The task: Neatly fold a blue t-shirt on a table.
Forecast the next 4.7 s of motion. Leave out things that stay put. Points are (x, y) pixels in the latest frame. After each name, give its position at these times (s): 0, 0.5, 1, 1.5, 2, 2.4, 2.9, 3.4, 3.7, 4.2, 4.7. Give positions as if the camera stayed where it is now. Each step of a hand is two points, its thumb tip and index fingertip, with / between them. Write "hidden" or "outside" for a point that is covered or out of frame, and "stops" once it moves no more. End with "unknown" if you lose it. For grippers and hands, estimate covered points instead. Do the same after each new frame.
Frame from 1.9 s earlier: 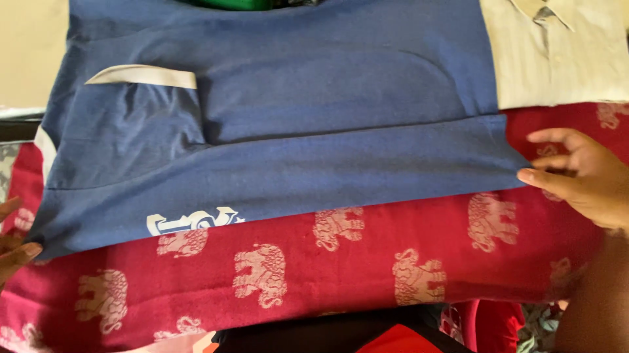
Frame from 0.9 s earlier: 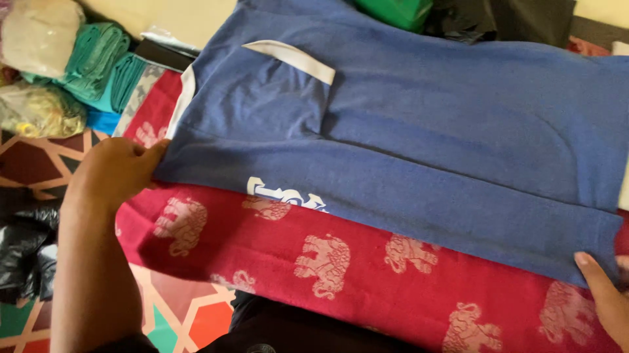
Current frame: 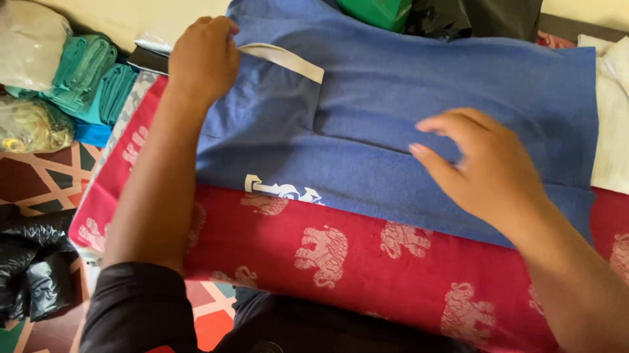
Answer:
blue t-shirt with white trim: (378, 127) (389, 118) (387, 127) (383, 126) (386, 125) (387, 123) (389, 124) (389, 117) (382, 107) (387, 125) (379, 133)
left hand: (226, 42)/(233, 33) (245, 57)/(240, 48) (239, 79)/(247, 66) (241, 68)/(248, 62) (247, 65)/(249, 57) (240, 28)/(243, 30) (252, 33)/(257, 25) (222, 15)/(225, 1) (201, 48)/(215, 43) (238, 136)/(239, 114) (263, 110)/(272, 97)
right hand: (419, 149)/(424, 127) (310, 68)/(319, 52) (316, 80)/(323, 68) (316, 82)/(321, 70) (314, 72)/(327, 71) (314, 70)/(327, 67) (314, 71)/(322, 70) (309, 72)/(314, 65) (293, 90)/(297, 82) (287, 183)/(294, 161) (451, 180)/(464, 167)

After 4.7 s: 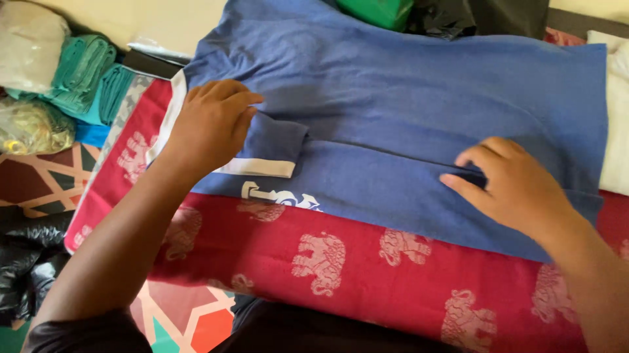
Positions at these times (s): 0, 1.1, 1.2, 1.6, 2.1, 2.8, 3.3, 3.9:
blue t-shirt with white trim: (374, 132) (383, 127) (385, 128) (388, 143) (381, 178) (381, 178) (388, 163) (383, 155)
left hand: (251, 113)/(260, 100) (160, 167)/(134, 177) (166, 171)/(143, 182) (157, 168)/(138, 170) (210, 130)/(210, 104) (225, 87)/(190, 87) (250, 24)/(220, 6) (231, 23)/(231, 13)
right hand: (449, 181)/(463, 167) (559, 243)/(593, 281) (571, 238)/(596, 263) (614, 273)/outside (594, 237)/(626, 216) (527, 184)/(552, 148) (559, 92)/(551, 85) (544, 100)/(556, 91)

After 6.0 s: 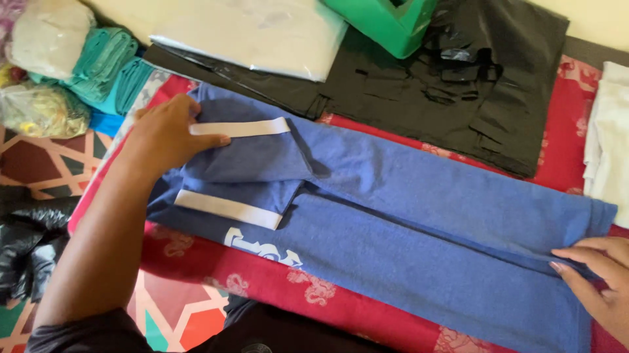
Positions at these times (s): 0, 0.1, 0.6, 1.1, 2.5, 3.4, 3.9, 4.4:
blue t-shirt with white trim: (374, 216) (375, 215) (370, 216) (384, 214) (386, 210) (397, 222) (369, 182) hidden
left hand: (222, 140)/(194, 113) (222, 141)/(194, 114) (168, 207)/(193, 202) (320, 219)/(310, 195) unknown
right hand: (561, 271)/(562, 254) (562, 271)/(564, 255) (595, 272)/(590, 259) (599, 282)/(596, 263) (620, 215)/(624, 216) (621, 243)/outside unknown

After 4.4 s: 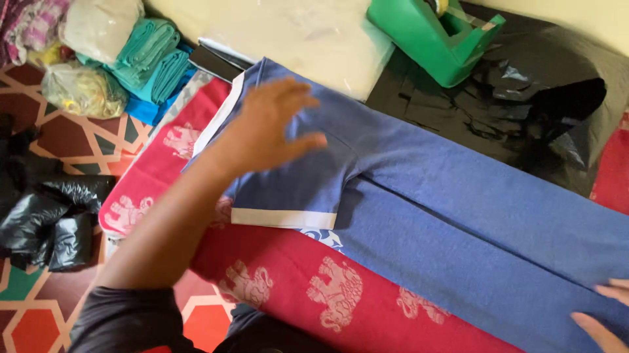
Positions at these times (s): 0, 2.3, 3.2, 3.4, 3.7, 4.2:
left hand: (319, 138)/(313, 102) (278, 199)/(284, 194) (241, 202)/(266, 179) (241, 209)/(263, 187) (214, 198)/(238, 181) (274, 191)/(279, 172)

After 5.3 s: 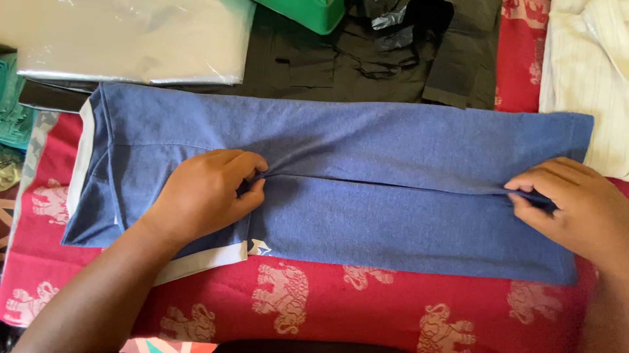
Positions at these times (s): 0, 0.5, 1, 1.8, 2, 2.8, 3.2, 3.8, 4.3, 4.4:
blue t-shirt with white trim: (324, 181) (325, 181) (321, 185) (328, 192) (332, 191) (332, 191) (332, 191) (322, 183) (311, 179) (318, 177)
left hand: (258, 185)/(259, 171) (249, 182)/(256, 161) (246, 185)/(256, 159) (248, 181)/(244, 115) (243, 184)/(240, 111) (182, 135)/(174, 87) (186, 133)/(168, 81) (171, 269)/(160, 237) (157, 263)/(161, 247) (158, 262)/(156, 236)
right hand: (517, 204)/(515, 187) (590, 201)/(581, 178) (605, 209)/(597, 187) (570, 230)/(564, 214) (597, 207)/(594, 191) (474, 173)/(491, 117) (471, 168)/(493, 114) (237, 235)/(233, 231) (257, 230)/(254, 223) (255, 227)/(251, 221)

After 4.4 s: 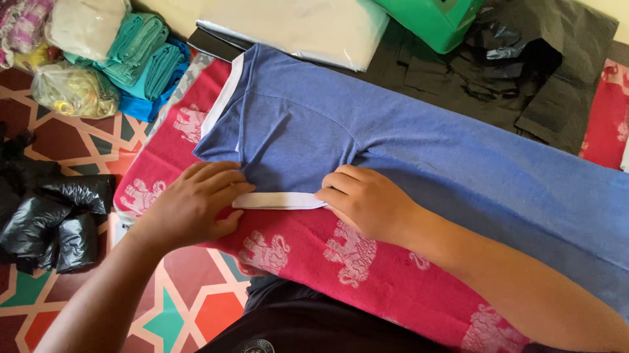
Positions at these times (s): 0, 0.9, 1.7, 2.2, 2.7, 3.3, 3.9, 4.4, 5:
left hand: (240, 208)/(246, 186) (277, 94)/(240, 67) (330, 102)/(332, 77) (388, 165)/(393, 143) (382, 159)/(393, 147) (399, 182)/(408, 150) (393, 203)/(424, 149) stops
right hand: (328, 205)/(326, 199) (351, 117)/(361, 98) (410, 134)/(413, 131) (522, 227)/(541, 196) (550, 238)/(545, 209) (544, 224)/(557, 190) (605, 202)/outside (628, 202)/outside (616, 221)/outside

